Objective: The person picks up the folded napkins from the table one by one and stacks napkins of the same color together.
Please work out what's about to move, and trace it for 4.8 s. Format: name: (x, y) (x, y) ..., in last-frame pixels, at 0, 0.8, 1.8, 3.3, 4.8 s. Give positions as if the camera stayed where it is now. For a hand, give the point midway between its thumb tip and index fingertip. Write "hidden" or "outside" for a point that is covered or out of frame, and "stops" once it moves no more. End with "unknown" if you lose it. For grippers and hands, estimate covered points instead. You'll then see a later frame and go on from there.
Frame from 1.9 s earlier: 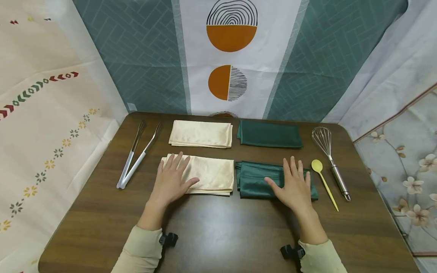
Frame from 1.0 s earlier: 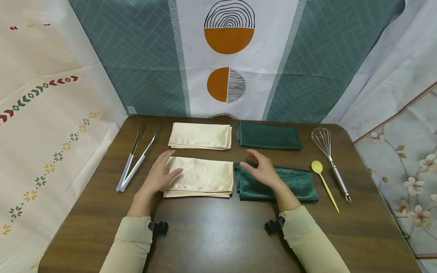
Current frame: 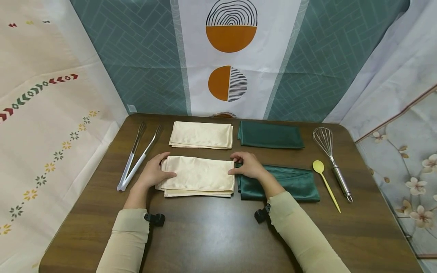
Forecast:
folded cream satin napkin: (199, 176) (199, 173) (201, 170) (200, 164) (204, 139)
left hand: (171, 163) (172, 165) (174, 165) (174, 166) (176, 137)
right hand: (227, 165) (226, 165) (223, 165) (223, 166) (229, 140)

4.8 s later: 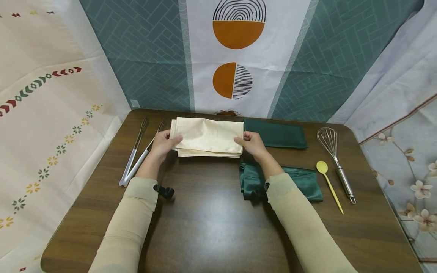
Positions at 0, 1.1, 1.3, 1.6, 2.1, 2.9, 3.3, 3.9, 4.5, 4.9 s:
folded cream satin napkin: (208, 136) (207, 129) stops
left hand: (179, 134) (179, 124) (178, 123) (179, 121) (177, 123) (180, 120) (200, 127) (224, 143) (234, 155) (244, 161)
right hand: (233, 139) (230, 128) (230, 127) (230, 127) (232, 128) (240, 129) (250, 134) (268, 148) (290, 158) (293, 165)

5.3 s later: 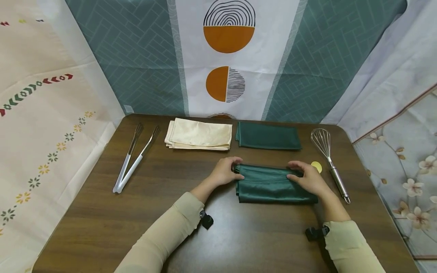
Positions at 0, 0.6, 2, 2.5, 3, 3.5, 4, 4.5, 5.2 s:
folded dark green satin napkin: (275, 185) (268, 184) (265, 179) (265, 179) (265, 175) (266, 175) (268, 169) (273, 154) (272, 143)
left hand: (242, 169) (235, 166) (234, 169) (232, 174) (237, 166) (234, 173) (232, 165) (240, 146) (240, 134)
right hand: (286, 170) (285, 175) (289, 178) (285, 181) (290, 178) (291, 180) (291, 172) (296, 156) (298, 148)

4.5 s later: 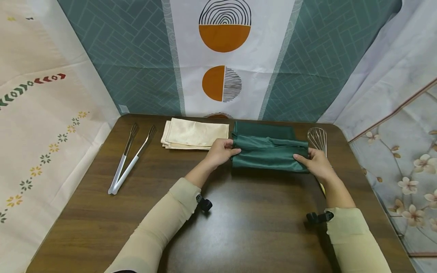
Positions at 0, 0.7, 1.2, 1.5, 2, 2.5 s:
folded dark green satin napkin: (270, 154) (269, 143) (268, 139) (268, 136) (266, 133) (267, 133)
left hand: (236, 146) (236, 134) (237, 129) (238, 127) (237, 124) (240, 123)
right hand: (293, 156) (295, 147) (288, 140) (288, 136) (288, 129) (288, 126)

